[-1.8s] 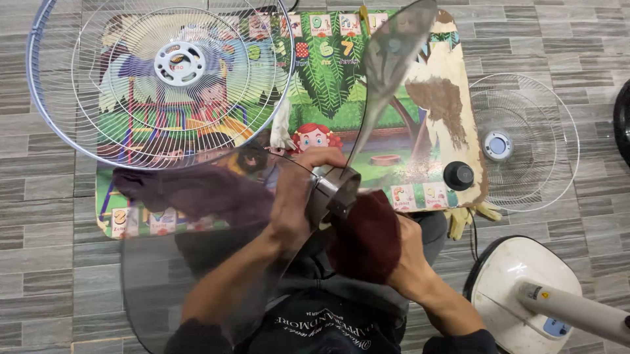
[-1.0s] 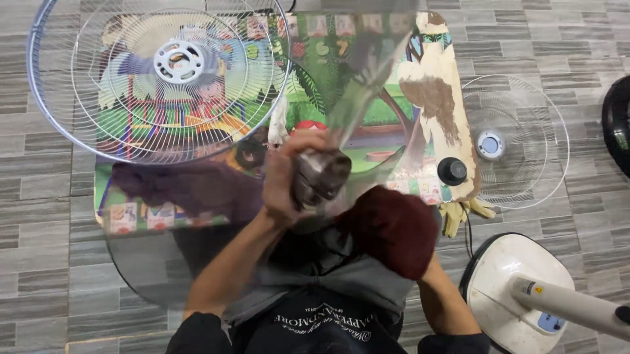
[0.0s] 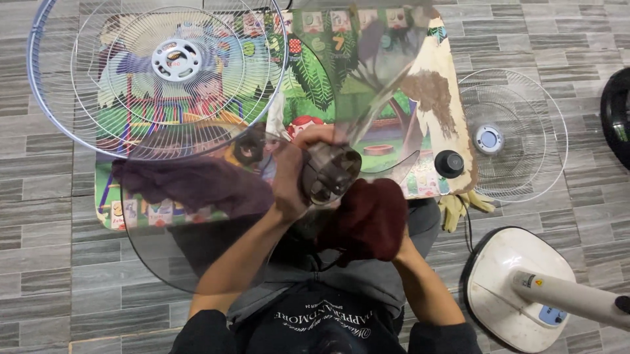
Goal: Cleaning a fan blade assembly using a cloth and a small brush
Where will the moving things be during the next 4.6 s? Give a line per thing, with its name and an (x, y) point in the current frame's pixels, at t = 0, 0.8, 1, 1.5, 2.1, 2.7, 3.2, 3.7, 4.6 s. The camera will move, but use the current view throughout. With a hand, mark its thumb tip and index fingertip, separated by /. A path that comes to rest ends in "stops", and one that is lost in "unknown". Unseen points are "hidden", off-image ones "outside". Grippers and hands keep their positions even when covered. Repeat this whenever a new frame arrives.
translucent gray fan blade assembly: (330, 174) (336, 170) (334, 170) (325, 170) (325, 188) (324, 193) (324, 188) (326, 193) (341, 193)
maroon cloth: (369, 220) (376, 195) (362, 202) (340, 227) (342, 247) (346, 234) (337, 242) (341, 231) (377, 228)
left hand: (295, 150)/(344, 140) (315, 138)/(351, 136) (301, 144)/(341, 134) (296, 154)/(331, 136) (283, 181)/(329, 156) (278, 181)/(328, 158) (280, 181)/(321, 158) (293, 184)/(339, 159) (316, 175)/(358, 154)
right hand: (344, 206)/(348, 207) (372, 195)/(379, 204) (367, 202)/(369, 206) (331, 216)/(329, 197) (321, 234)/(325, 223) (323, 232)/(329, 230) (314, 232)/(325, 231) (330, 237)/(332, 211) (363, 235)/(353, 219)

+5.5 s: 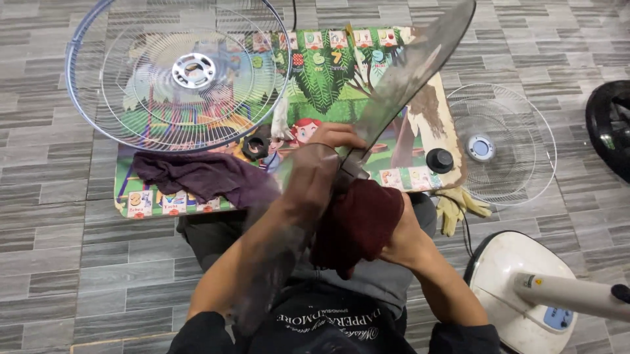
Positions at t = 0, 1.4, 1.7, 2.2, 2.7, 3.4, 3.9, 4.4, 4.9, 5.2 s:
translucent gray fan blade assembly: (346, 172) (309, 160) (328, 160) (341, 167) (340, 163) (329, 155) (299, 137) (296, 143) (320, 171) (322, 176)
maroon cloth: (358, 224) (429, 180) (420, 197) (403, 211) (373, 212) (369, 205) (414, 203) (457, 210) (370, 175) (372, 181)
left hand: (333, 154)/(364, 145) (287, 144)/(313, 128) (306, 141)/(332, 127) (326, 151)/(352, 136) (317, 158)/(346, 132) (304, 161)/(334, 129) (261, 120)/(288, 107) (272, 116)/(297, 111) (310, 142)/(339, 145) (312, 157)/(333, 151)
right hand: (344, 210)/(359, 205) (381, 189)/(388, 183) (378, 190)/(384, 183) (376, 195)/(382, 187) (384, 206)/(388, 196) (381, 209)/(385, 199) (380, 210)/(383, 199) (378, 210)/(381, 198) (376, 202)/(378, 189) (378, 202)/(379, 188)

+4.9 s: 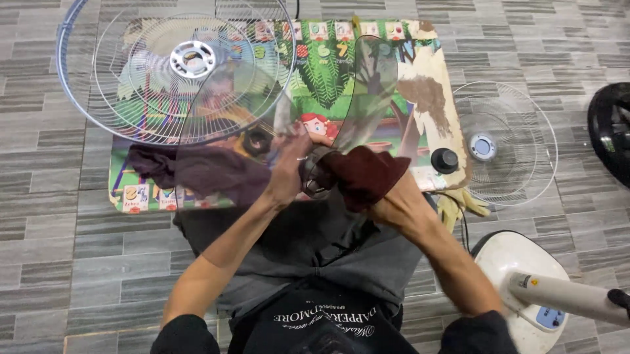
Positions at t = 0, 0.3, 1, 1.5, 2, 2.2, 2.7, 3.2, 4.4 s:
translucent gray fan blade assembly: (318, 172) (320, 177) (338, 208) (344, 208) (344, 212) (344, 210) (339, 212) (339, 207) (342, 201)
maroon cloth: (366, 175) (368, 182) (386, 239) (388, 219) (383, 236) (378, 238) (379, 237) (384, 236) (384, 208)
left hand: (308, 142)/(338, 146) (309, 158)/(331, 151) (329, 188)/(358, 190) (336, 183)/(360, 190) (336, 187)/(358, 187) (332, 189)/(359, 186) (323, 193)/(360, 193) (318, 182)/(353, 184) (338, 172)/(357, 178)
right hand: (372, 202)/(374, 189) (374, 202)/(376, 189) (357, 212)/(360, 191) (357, 225)/(371, 216) (368, 244)/(379, 242) (371, 252)/(371, 257) (373, 253)/(365, 257) (377, 260)/(366, 231) (384, 197)/(373, 179)

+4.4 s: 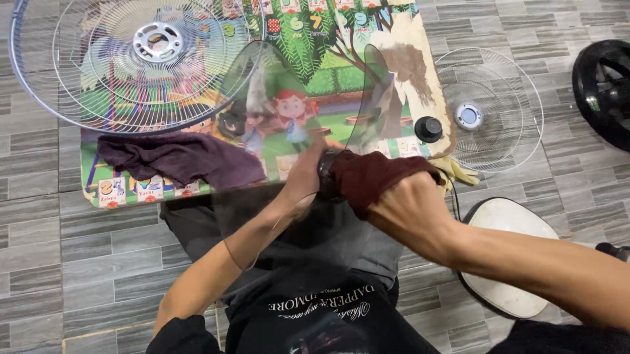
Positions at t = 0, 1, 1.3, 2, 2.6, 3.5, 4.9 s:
translucent gray fan blade assembly: (332, 175) (335, 171) (318, 173) (325, 175) (314, 171) (322, 147) (320, 151)
maroon cloth: (374, 179) (369, 206) (419, 208) (376, 191) (379, 195) (391, 153) (378, 159)
left hand: (326, 145)/(346, 150) (315, 143)/(351, 146) (286, 139)/(330, 135) (295, 150)/(339, 144) (288, 127)/(331, 125) (289, 102)/(329, 107) (296, 116)/(329, 113)
right hand: (374, 167)/(362, 149) (362, 229)/(353, 219) (385, 233)/(393, 195) (352, 227)/(352, 177) (371, 216)/(369, 179) (381, 169)/(361, 143) (358, 170)/(356, 140)

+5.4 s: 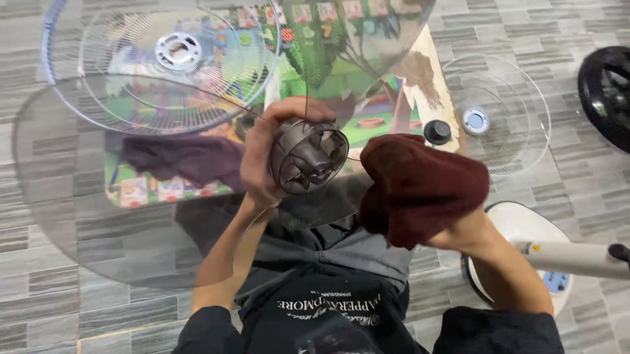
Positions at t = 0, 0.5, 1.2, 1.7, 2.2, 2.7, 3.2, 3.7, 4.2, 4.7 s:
translucent gray fan blade assembly: (308, 155) (310, 140) (309, 139) (320, 141) (308, 135) (318, 148) (314, 160) (316, 155) (310, 178) (277, 178)
maroon cloth: (421, 189) (372, 160) (389, 140) (368, 167) (370, 162) (361, 165) (383, 174) (363, 172) (397, 195) (421, 188)
left hand: (279, 135)/(317, 116) (283, 111)/(315, 99) (291, 103)/(324, 102) (294, 107)/(329, 106) (286, 97)/(310, 101) (305, 110)/(339, 116) (291, 115)/(327, 125) (294, 116)/(330, 123) (288, 136)/(332, 147) (240, 152)/(295, 151)
right hand: (365, 201)/(350, 166) (356, 159)/(349, 135) (351, 182)/(362, 165) (352, 168)/(342, 174) (354, 178)/(352, 158) (356, 186)/(358, 183) (370, 201)/(362, 187) (354, 187)/(347, 175) (376, 224)/(348, 195) (378, 195)/(369, 182)

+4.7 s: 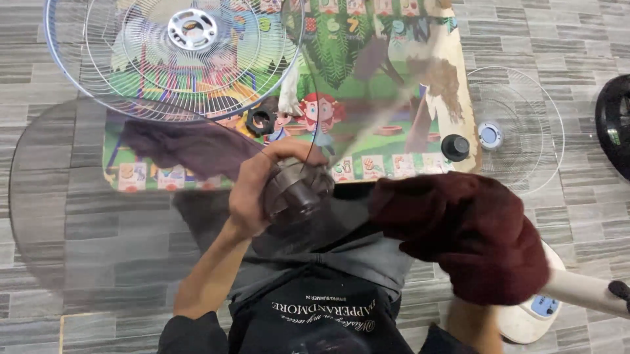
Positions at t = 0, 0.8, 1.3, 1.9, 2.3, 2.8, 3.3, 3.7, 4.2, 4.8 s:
translucent gray fan blade assembly: (295, 191) (324, 191) (317, 196) (291, 222) (216, 218) (226, 205) (229, 207) (252, 205) (247, 214) (293, 188)
maroon cloth: (465, 231) (365, 200) (365, 191) (385, 219) (425, 130) (364, 119) stops
small yellow toothbrush: hidden hidden (366, 1) (366, 1) (366, 1) (366, 1) (391, 28) (415, 101) (403, 139) (390, 144)
left hand: (259, 160)/(316, 161) (300, 179)/(333, 167) (304, 168)/(336, 165) (270, 204)/(304, 188) (165, 192)/(212, 180) (187, 180)/(229, 168) (197, 187)/(216, 180) (225, 186)/(245, 178) (219, 194)/(245, 180) (269, 167)/(297, 158)
right hand: (400, 219)/(393, 204) (337, 218)/(335, 180) (351, 221)/(352, 195) (385, 221)/(382, 213) (415, 123)/(408, 128) (375, 18)/(391, 13) (404, 63)/(395, 65) (419, 134)/(416, 134) (413, 155)/(417, 150) (399, 165)/(396, 158)

